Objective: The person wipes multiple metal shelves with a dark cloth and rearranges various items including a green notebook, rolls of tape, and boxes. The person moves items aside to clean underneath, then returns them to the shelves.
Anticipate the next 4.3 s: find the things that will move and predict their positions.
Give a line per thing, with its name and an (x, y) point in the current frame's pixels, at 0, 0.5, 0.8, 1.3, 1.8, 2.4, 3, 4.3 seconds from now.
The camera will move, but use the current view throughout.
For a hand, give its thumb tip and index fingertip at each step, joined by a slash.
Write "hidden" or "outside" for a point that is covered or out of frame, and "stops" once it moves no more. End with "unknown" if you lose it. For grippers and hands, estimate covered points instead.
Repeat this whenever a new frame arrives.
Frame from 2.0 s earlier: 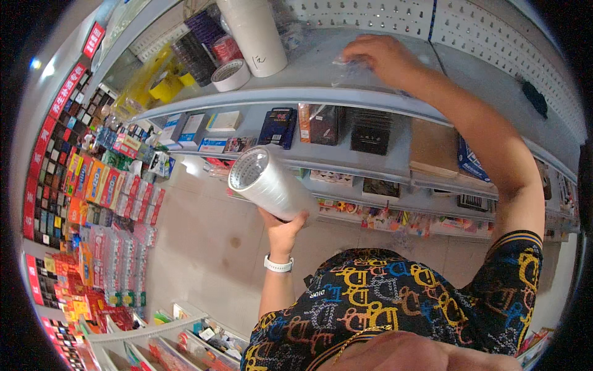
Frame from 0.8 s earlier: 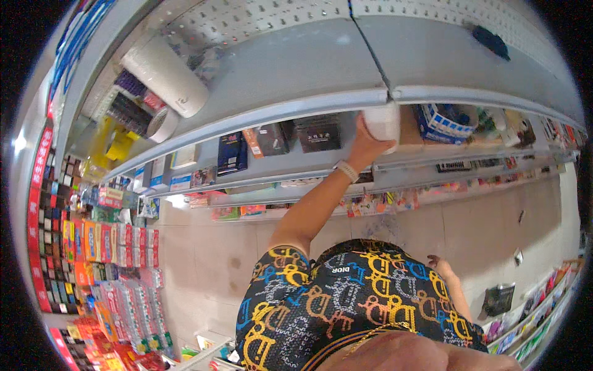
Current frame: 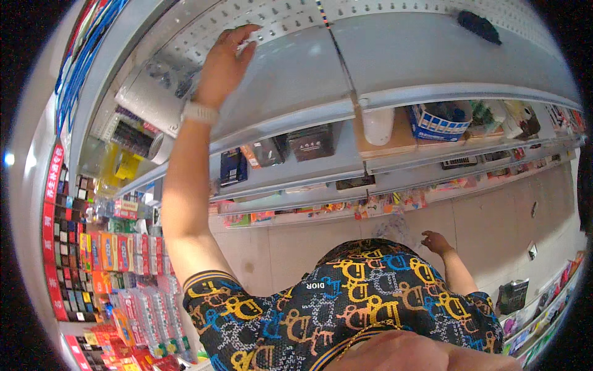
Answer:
tall white tape stack with handwritten price: (151, 104) (151, 104) (151, 104) (151, 104) (170, 108) (148, 163) (270, 162) (281, 151)
left hand: (250, 50)/(256, 33) (233, 56)/(236, 51) (373, 199)/(384, 187) (361, 190)/(363, 171) (168, 91)/(134, 94) (142, 165)/(136, 149) (292, 174)/(259, 159) (304, 173)/(276, 156)
right hand: (421, 243)/(422, 234) (420, 269)/(423, 263) (423, 228)/(419, 226) (425, 221)/(424, 219) (439, 246)/(437, 245) (430, 239)/(427, 238) (426, 240)/(424, 236) (402, 226)/(401, 222)

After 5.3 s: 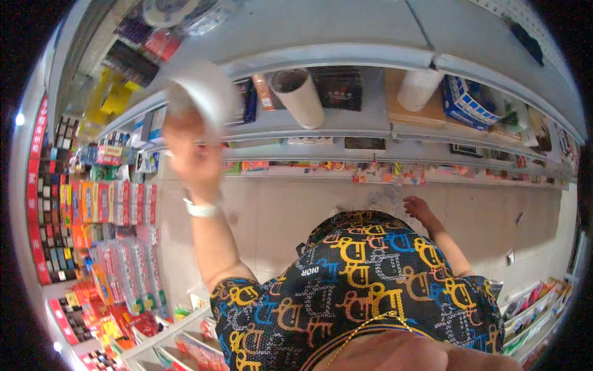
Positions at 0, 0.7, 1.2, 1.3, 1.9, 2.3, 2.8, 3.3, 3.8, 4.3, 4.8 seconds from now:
short white tape roll: (204, 95) (342, 121) (332, 125) stops
plastic pack of blue-and-white tape rolls: (190, 13) (190, 13) (190, 13) (147, 14) (174, 11) (186, 6) (188, 5) (79, 140) (256, 195) (245, 159) (229, 113)
left hand: (217, 122)/(209, 114) (338, 135)/(340, 118) (162, 19)/(134, 25) (169, 14)/(141, 20) (207, 31)/outside (217, 22)/outside (211, 13)/outside (157, 84)/(120, 75) (253, 219)/(245, 212) (222, 196)/(214, 175) (235, 131)/(221, 123)
right hand: (406, 205)/(404, 201) (405, 208)/(404, 205) (402, 200)/(401, 197) (404, 205)/(403, 202) (408, 209)/(407, 205) (412, 207)/(408, 205) (411, 211)/(408, 209) (396, 198)/(394, 195) (293, 140)/(265, 151) (279, 139)/(268, 142) (259, 123)/(257, 125)

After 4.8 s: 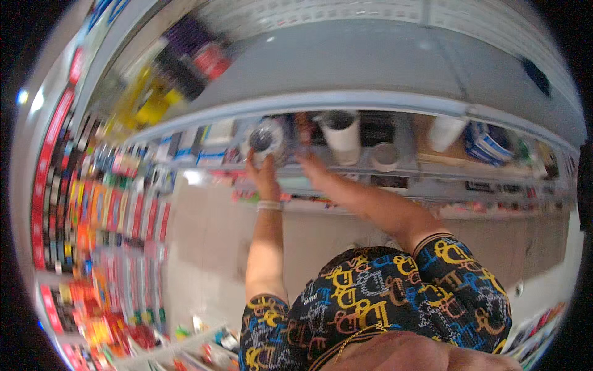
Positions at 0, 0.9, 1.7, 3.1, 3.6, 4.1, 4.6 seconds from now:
plastic pack of blue-and-white tape rolls: (268, 142) (303, 156) stops
dark blue cloth: (536, 76) (529, 69) (433, 28) (489, 49) (519, 73) (353, 16) (273, 28)
left hand: (270, 161)/(256, 151) (233, 135)/(218, 117) (261, 142)/(252, 121) (290, 138)/(278, 118) (300, 133)/(288, 113) (283, 138)/(263, 114) (292, 142)/(278, 118)
right hand: (294, 155)/(291, 158) (532, 78)/(532, 63) (442, 39)/(435, 23) (502, 61)/(478, 38) (527, 85)/(519, 63) (365, 26)/(347, 16) (301, 31)/(280, 30)

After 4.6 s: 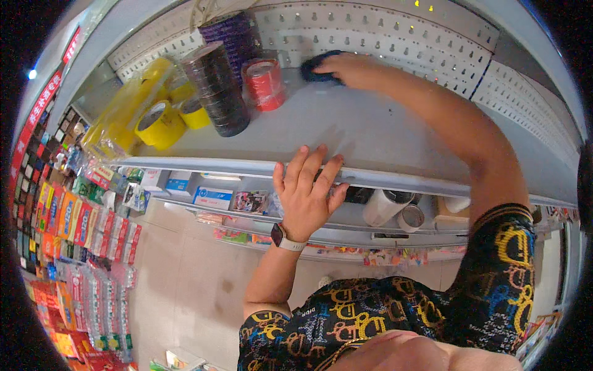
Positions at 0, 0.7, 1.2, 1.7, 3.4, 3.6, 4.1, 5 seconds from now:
dark blue cloth: (321, 68) (354, 112) (473, 115) (475, 115) (497, 149) (509, 151) (515, 154) (505, 142)
left hand: (344, 184)/(335, 160) (344, 180)/(331, 157) (344, 178)/(331, 156) (335, 176)/(322, 155) (312, 166)/(297, 144) (303, 162)/(291, 142) (284, 162)/(272, 143) (294, 180)/(270, 158)
right hand: (338, 76)/(318, 70) (354, 138)/(336, 127) (476, 130)/(465, 114) (479, 126)/(471, 114) (508, 158)/(506, 147) (511, 146)/(509, 135) (512, 161)/(511, 146) (499, 158)/(492, 139)

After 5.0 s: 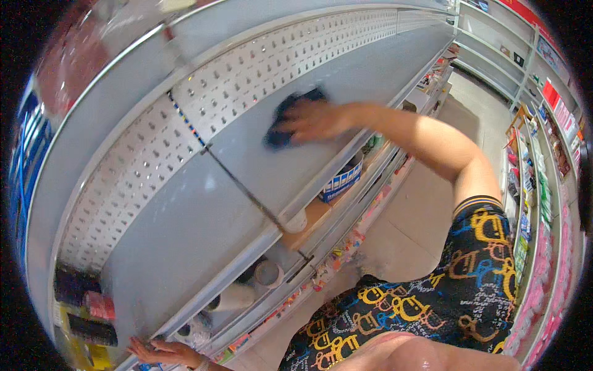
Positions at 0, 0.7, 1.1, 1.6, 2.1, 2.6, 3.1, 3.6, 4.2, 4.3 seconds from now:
dark blue cloth: (292, 119) (369, 64) (316, 123) (333, 115) (394, 64) (296, 156) (178, 242) (169, 271) (124, 328) (119, 327)
left hand: (151, 343)/(135, 338) (195, 329)/(170, 320) (190, 335)/(166, 327) (177, 336)/(156, 328) (172, 335)/(152, 329) (228, 269)/(208, 260) outside outside (127, 351)/(119, 346) (123, 347)/(115, 341)
right hand: (295, 143)/(280, 130) (355, 72)/(349, 68) (319, 148)/(301, 139) (352, 121)/(336, 123) (395, 62)/(391, 56) (302, 152)/(286, 152) (171, 237)/(165, 235) (170, 263)/(165, 265) (126, 332)/(125, 332) (131, 333)/(129, 332)

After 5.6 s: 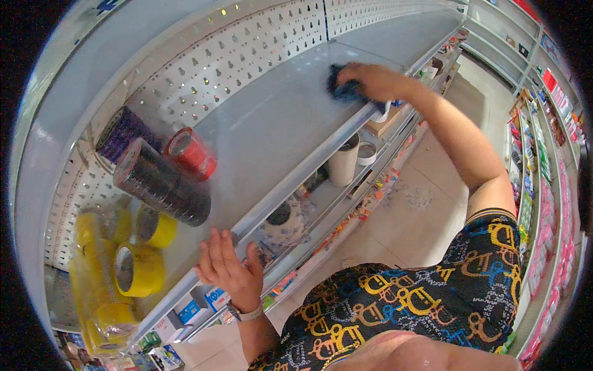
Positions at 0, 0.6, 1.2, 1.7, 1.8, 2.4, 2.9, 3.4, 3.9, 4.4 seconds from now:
dark blue cloth: (347, 85) (375, 75) (236, 213) (224, 206) stops
wrapped red tape rolls: (192, 154) (192, 154) (192, 154) (197, 143) (199, 142) (197, 117) (346, 214) (260, 235) (238, 225) (246, 228)
stack of black tape rolls: (163, 183) (163, 183) (163, 183) (163, 183) (163, 183) (143, 172) (149, 310) (225, 269) (225, 239) (233, 245)
left hand: (250, 244)/(223, 232) (252, 240)/(228, 229) (216, 243)/(192, 226) (196, 230)/(174, 216) (198, 228)/(177, 214) (182, 188)/(131, 185) (183, 285)/(127, 299) (246, 266)/(218, 268) (238, 237)/(209, 235) (235, 263)/(217, 261)
right hand: (356, 87)/(339, 85) (379, 72)/(371, 67) (224, 216)/(205, 204) (211, 142)/(198, 128) (213, 139)/(203, 126) (212, 96)/(204, 91) (368, 195)/(363, 169) (267, 238)/(261, 225) (227, 219)/(226, 214) (274, 247)/(263, 242)

